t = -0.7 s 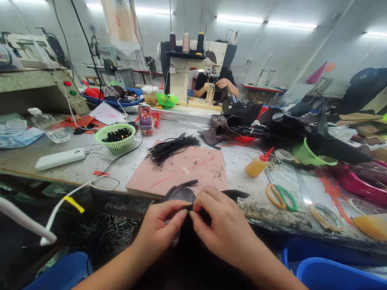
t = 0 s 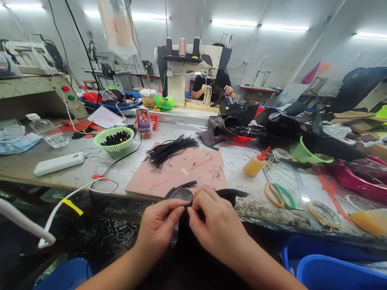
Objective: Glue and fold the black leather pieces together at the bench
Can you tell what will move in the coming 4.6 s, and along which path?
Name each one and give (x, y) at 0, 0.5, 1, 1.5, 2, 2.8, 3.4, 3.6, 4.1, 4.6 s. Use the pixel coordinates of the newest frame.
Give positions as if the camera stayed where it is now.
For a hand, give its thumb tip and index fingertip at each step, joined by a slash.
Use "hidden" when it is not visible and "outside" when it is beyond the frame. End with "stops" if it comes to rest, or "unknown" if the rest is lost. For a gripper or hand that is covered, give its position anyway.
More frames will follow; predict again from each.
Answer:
black leather piece with narrow folded straps: (184, 221) (188, 220) (189, 220) (189, 219) (192, 220) (194, 221) (193, 216) (193, 215) (196, 217) (198, 217)
left hand: (182, 208)/(190, 205) (182, 206)/(184, 202) (182, 204)/(184, 201) (187, 204)/(190, 200) (190, 206)/(195, 204) (191, 203)/(195, 200) (195, 199)/(197, 204) (196, 197)/(197, 204) (197, 202)/(196, 202) (201, 199)/(199, 203)
right hand: (195, 207)/(195, 215) (200, 212)/(201, 215) (200, 205)/(202, 212) (199, 211)/(203, 209) (204, 204)/(204, 208) (206, 204)/(209, 206) (206, 197)/(206, 199) (205, 196)/(205, 197) (208, 196)/(213, 201) (211, 194)/(213, 199)

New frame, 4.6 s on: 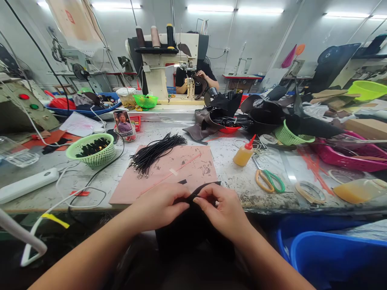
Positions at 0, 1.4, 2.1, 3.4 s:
black leather piece with narrow folded straps: (186, 226) (190, 225) (198, 225) (193, 219)
left hand: (188, 204)/(187, 209) (190, 206)/(200, 206) (191, 211)/(198, 213) (189, 198)/(189, 206)
right hand: (198, 198)/(200, 203) (199, 197)/(203, 204) (222, 183)/(226, 185) (205, 192)/(204, 195)

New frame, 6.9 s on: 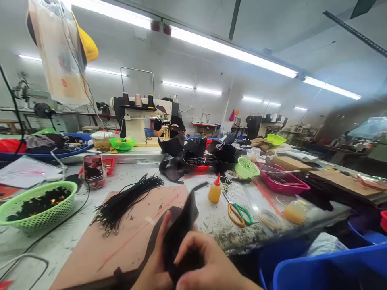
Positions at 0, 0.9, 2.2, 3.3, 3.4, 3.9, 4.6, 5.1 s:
black leather piece with curved pointed ends: (177, 234) (181, 286) outside outside outside outside outside (195, 272)
left hand: (181, 277)/(169, 213) (180, 274)/(182, 261) (172, 267)/(179, 252) (168, 266)/(177, 251) (167, 266)/(177, 252) (167, 262)/(174, 247) (172, 269)/(172, 260) (176, 243)/(176, 237)
right hand: outside/(181, 270) (182, 288)/(188, 276) (181, 267)/(188, 273) (177, 255)/(184, 267) (177, 255)/(183, 267) (179, 257)/(183, 271) (181, 263)/(189, 267) (184, 234)/(197, 231)

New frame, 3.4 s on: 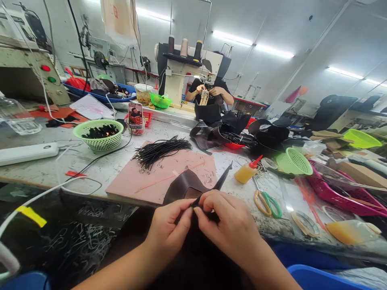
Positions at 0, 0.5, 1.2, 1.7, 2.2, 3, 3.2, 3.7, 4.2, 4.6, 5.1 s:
black leather piece with curved pointed ends: (190, 230) (190, 230) (193, 233) (209, 223) (210, 219) (199, 214) (198, 213) (196, 213) (196, 214) (196, 215) (197, 217)
left hand: (189, 210)/(201, 203) (190, 207)/(198, 198) (195, 214)/(196, 207) (201, 196)/(203, 192) (199, 188)/(203, 186) (201, 192)/(209, 184) (200, 191)/(208, 186) (199, 191)/(206, 187) (198, 193)/(205, 190) (198, 193)/(202, 192) (197, 190)/(195, 196)
right hand: (202, 206)/(207, 218) (204, 208)/(207, 221) (205, 213)/(215, 220) (213, 191)/(227, 195) (213, 190)/(226, 192) (210, 192)/(217, 201) (209, 191)/(215, 200) (206, 191)/(212, 199) (211, 194)/(215, 199) (212, 190)/(215, 198) (208, 196)/(207, 195)

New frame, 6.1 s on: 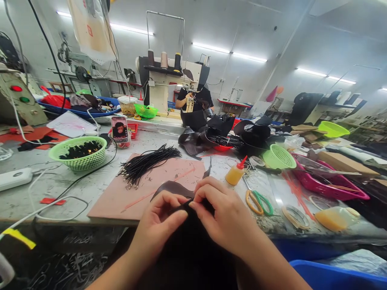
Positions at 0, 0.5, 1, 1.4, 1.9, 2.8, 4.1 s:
black leather piece with curved pointed ends: (187, 238) (189, 237) (189, 235) (189, 234) (190, 230) (192, 231) (195, 227)
left hand: (186, 209)/(179, 211) (181, 208)/(175, 212) (180, 207)/(173, 213) (187, 205)/(185, 203) (187, 206)/(190, 196) (189, 205)/(194, 204) (192, 200)/(204, 188)
right hand: (198, 202)/(198, 209) (201, 204)/(206, 208) (200, 200)/(205, 205) (201, 202)/(201, 203) (202, 195)/(206, 199) (201, 192)/(206, 197) (200, 188)/(204, 192)

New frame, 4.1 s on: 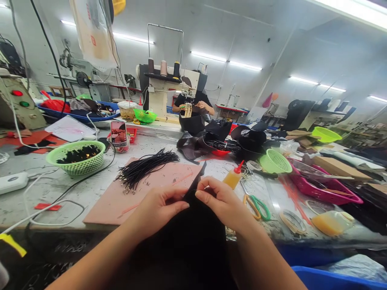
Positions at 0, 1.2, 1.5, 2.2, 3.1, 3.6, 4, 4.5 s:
black leather piece with curved pointed ends: (192, 232) (191, 233) (191, 233) (199, 232) (192, 232) (205, 225) (213, 224) (194, 209)
left hand: (189, 204)/(201, 193) (189, 199)/(191, 204) (189, 198)/(193, 204) (194, 209)/(192, 213) (189, 203)/(183, 212) (156, 177)/(175, 183) (159, 231)/(179, 216) (165, 225)/(167, 237)
right hand: (197, 193)/(201, 197) (195, 196)/(198, 202) (196, 197)/(199, 202) (204, 196)/(199, 197) (217, 176)/(214, 164) (215, 205)/(205, 193) (227, 175)/(207, 173) (209, 202)/(205, 183)

